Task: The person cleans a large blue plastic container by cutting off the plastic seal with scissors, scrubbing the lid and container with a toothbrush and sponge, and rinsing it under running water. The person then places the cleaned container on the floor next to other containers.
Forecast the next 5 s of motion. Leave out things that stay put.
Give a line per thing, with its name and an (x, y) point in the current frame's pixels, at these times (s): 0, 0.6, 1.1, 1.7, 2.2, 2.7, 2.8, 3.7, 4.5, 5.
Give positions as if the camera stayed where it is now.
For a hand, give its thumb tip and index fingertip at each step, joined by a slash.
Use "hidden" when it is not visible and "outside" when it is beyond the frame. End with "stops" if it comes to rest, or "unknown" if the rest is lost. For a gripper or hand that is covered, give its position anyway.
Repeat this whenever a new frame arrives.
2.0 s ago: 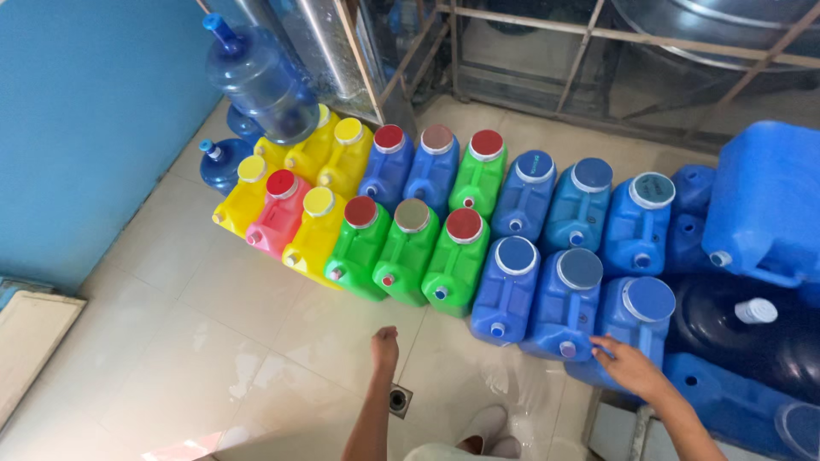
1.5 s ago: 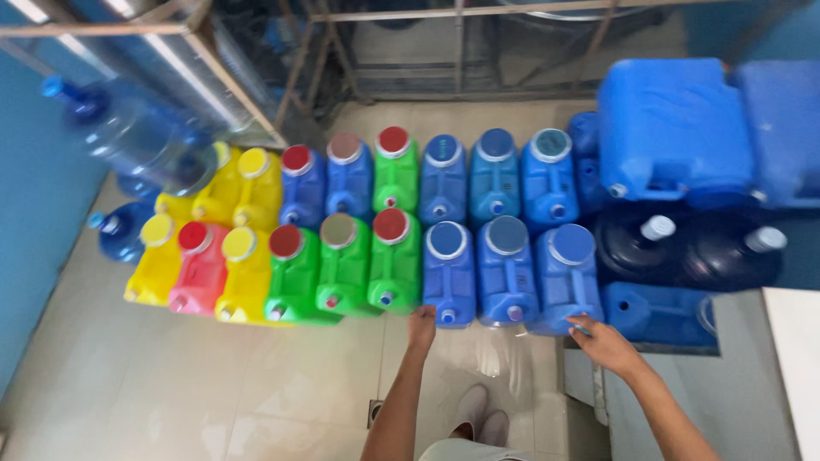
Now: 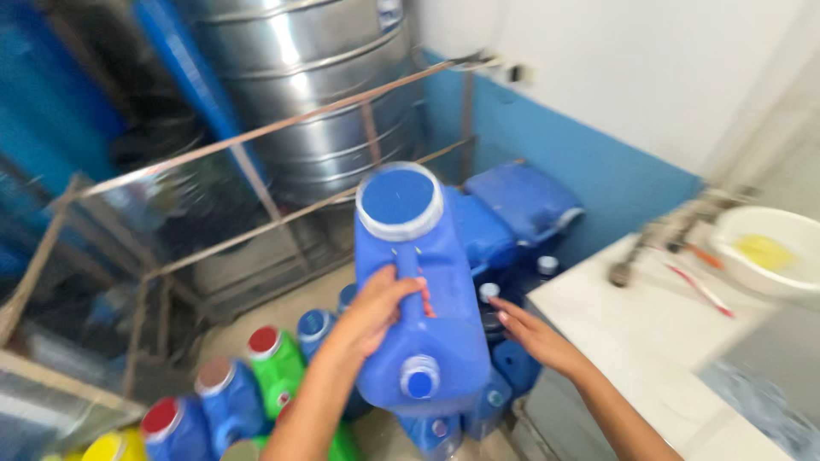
large blue plastic container: (420, 307) outside outside outside outside outside outside outside outside outside
large round blue lid: (398, 197) outside outside outside outside outside outside outside outside outside
small blue cap: (419, 380) (737, 333) outside hidden hidden hidden hidden outside outside outside
small white plastic seal: (419, 366) (756, 340) hidden hidden hidden hidden hidden outside outside outside
large white plastic seal ring: (401, 232) outside outside outside outside outside outside outside outside outside
left hand: (420, 283)/(420, 279) outside outside outside outside outside outside outside outside outside
right hand: (502, 318)/(490, 301) outside outside outside unknown

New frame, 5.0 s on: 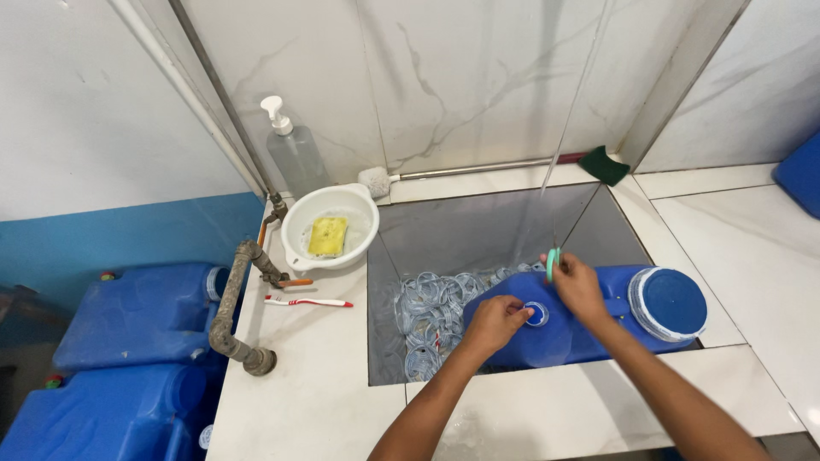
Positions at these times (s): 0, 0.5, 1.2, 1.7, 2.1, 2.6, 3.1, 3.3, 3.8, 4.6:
large blue plastic container: (574, 320) (583, 320) (588, 318) (589, 316) (589, 324) (597, 321) (599, 324) (596, 325) (587, 321) (571, 323)
small blue cap: (536, 314) (533, 317) (531, 315) (529, 314) (529, 321) hidden hidden hidden (509, 315) (458, 297)
green-handled scissors: (552, 260) (557, 265) (555, 263) (557, 261) (582, 256) (574, 256) (566, 261) (561, 262) (555, 263) (605, 251)
small white plastic seal: (542, 314) (539, 318) (521, 312) (537, 315) (505, 283) hidden hidden hidden hidden hidden
left hand: (529, 315)/(519, 312) (523, 312)/(514, 310) (518, 307)/(514, 315) (553, 340)/(549, 343) (501, 270)/(509, 274) (544, 330)/(533, 309) (539, 301)/(522, 312) (520, 331)/(521, 312) (521, 320)/(500, 325) (444, 271)/(469, 290)
right hand: (544, 258)/(549, 268) (550, 264)/(549, 268) (550, 263)/(550, 270) (549, 260)/(550, 269) (575, 252)/(565, 267) (562, 257)/(557, 272) (555, 259)/(554, 276) (551, 261)/(552, 275) (547, 263)/(548, 273) (603, 258)/(610, 247)

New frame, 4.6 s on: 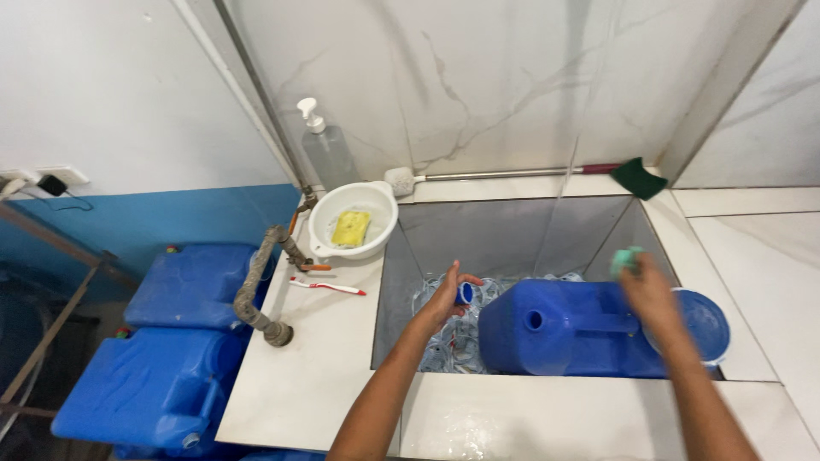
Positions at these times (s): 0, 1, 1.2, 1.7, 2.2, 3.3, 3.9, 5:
large blue plastic container: (583, 330) (531, 326) (501, 327) (444, 337) (447, 334) (474, 330) stops
large round blue lid: (698, 327) (588, 316) (549, 314) (502, 323) (490, 330) (615, 290) (597, 293) (509, 210)
small blue cap: (465, 293) (405, 293) (390, 303) (351, 331) stops
green-handled scissors: (625, 260) (602, 271) (570, 281) (538, 311) (448, 264) (641, 305) (631, 258) (700, 245)
large white plastic seal ring: hidden (581, 348) (545, 349) (500, 360) (513, 359) (596, 256) (599, 256) hidden
left hand: (455, 267)/(479, 288) (419, 294)/(403, 281) (379, 319)/(367, 309) (482, 298)/(484, 284) (484, 334)/(462, 327) (604, 273)/(602, 260) (609, 275)/(604, 254) (493, 216)/(485, 207)
right hand: (622, 266)/(633, 256) (603, 282)/(623, 276) (571, 288)/(589, 278) (532, 309)/(532, 298) (452, 271)/(453, 275) (632, 300)/(620, 328) (625, 274)/(628, 259) (700, 259)/(705, 252)

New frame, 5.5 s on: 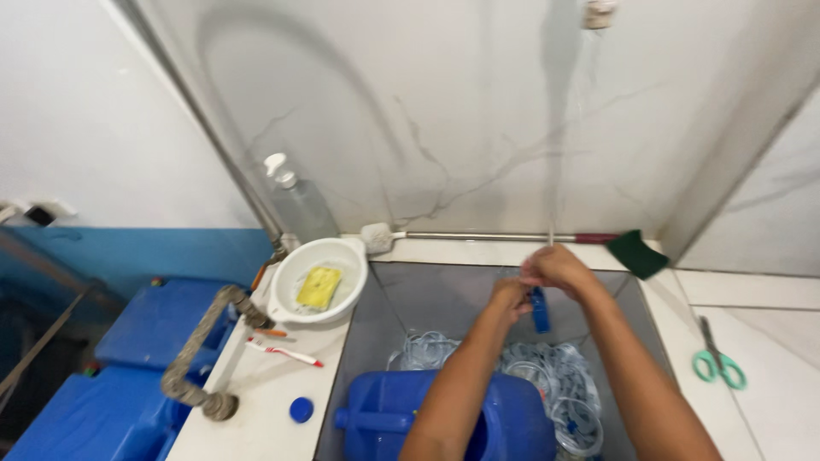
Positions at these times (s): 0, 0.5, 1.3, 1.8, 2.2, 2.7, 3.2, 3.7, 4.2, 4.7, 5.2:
large round blue lid: (539, 309) (428, 321) (348, 314) (353, 320) (358, 313) (370, 271) (383, 257) (382, 282) (332, 274) (220, 290) (314, 289)
red and white toothbrush: (284, 353) (284, 353) (329, 279) (354, 289) (360, 283) (404, 266) (388, 311) (374, 297) (385, 331) (288, 372) (288, 372)
yellow and green sponge: (319, 287) (319, 287) (319, 287) (319, 287) (319, 287) (319, 287) (319, 287) (319, 287) (319, 287) (322, 277) (367, 263)
left hand: (531, 277)/(539, 279) (424, 294)/(429, 284) (383, 330)/(388, 319) (365, 331)/(378, 319) (353, 322)/(379, 302) (360, 286)/(377, 260) (370, 249)/(392, 240) (367, 276)/(416, 264) (291, 260)/(349, 246) (239, 294)/(247, 274) (319, 281)/(344, 273)
right hand: (529, 262)/(523, 264) (401, 293)/(404, 290) (365, 272)/(371, 272) (419, 302)/(401, 291) (438, 303)/(416, 286) (445, 304)/(441, 280) (431, 341)/(424, 314) (432, 339)/(424, 312) (447, 356)/(432, 326) (329, 279)/(337, 263) (376, 260)/(375, 240)

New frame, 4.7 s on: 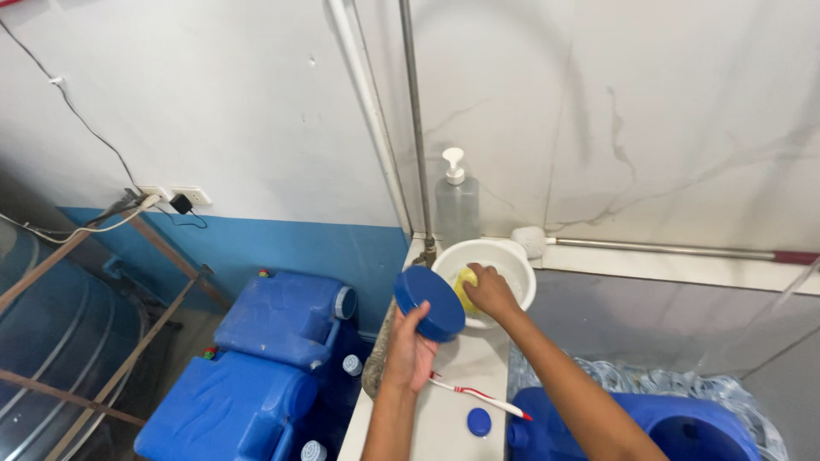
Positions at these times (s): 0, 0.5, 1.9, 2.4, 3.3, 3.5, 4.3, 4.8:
large blue plastic container: (628, 429) (628, 429) (628, 429) (628, 449) (673, 418) (652, 409) (644, 391) (596, 392)
large round blue lid: (429, 303) (516, 310) (452, 375) (432, 373) stops
yellow and green sponge: (465, 287) (538, 279) (482, 287) (698, 293) (678, 289) (673, 288) (654, 355) (644, 391)
left hand: (426, 306)/(421, 282) (491, 296)/(511, 288) (498, 401)/(489, 376) (509, 425)/(523, 393) (692, 398)/(652, 381) (650, 377)/(612, 368) (622, 346)/(595, 340) (527, 346)/(512, 356)
right hand: (465, 289)/(471, 272) (537, 275)/(532, 253) (475, 315)/(464, 276) (690, 279)/(677, 269) (662, 339)/(660, 334) (667, 284)/(659, 286) (624, 408)/(607, 392) (633, 400)/(624, 387)

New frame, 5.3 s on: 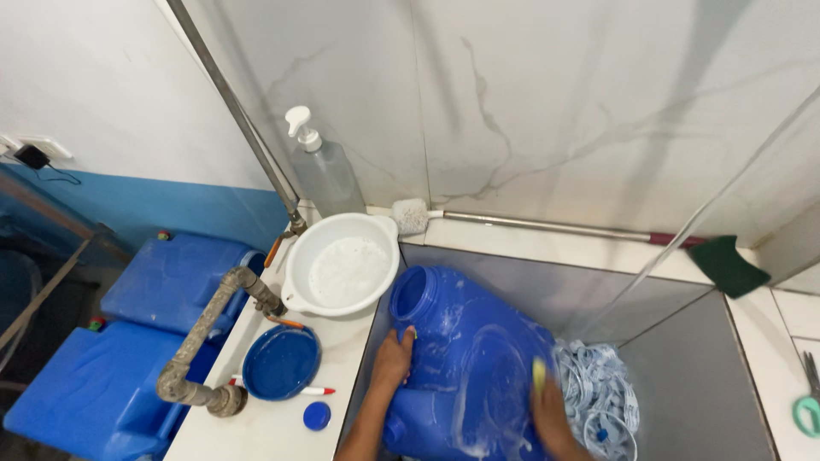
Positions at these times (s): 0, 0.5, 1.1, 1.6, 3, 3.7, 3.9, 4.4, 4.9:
large blue plastic container: (471, 369) (474, 371) (502, 388) (490, 375) (489, 374) (504, 379) (512, 381) (552, 393) (576, 400)
yellow and green sponge: (539, 374) (561, 381) (554, 301) (564, 370) (521, 366) (524, 319) (536, 326) (609, 355) (676, 321)
left hand: (413, 326)/(403, 337) (407, 328)/(392, 335) (466, 337)/(460, 350) (471, 319)/(438, 285) (451, 312)/(440, 313) (496, 312)/(476, 297) (524, 323)/(504, 303) (529, 309)/(517, 290) (577, 365)/(544, 344)
right hand: (533, 371)/(534, 353) (548, 372)/(550, 365) (560, 309)/(566, 280) (564, 350)/(564, 339) (493, 379)/(503, 353) (524, 358)/(518, 321) (518, 362)/(510, 335) (620, 383)/(587, 343) (678, 340)/(678, 320)

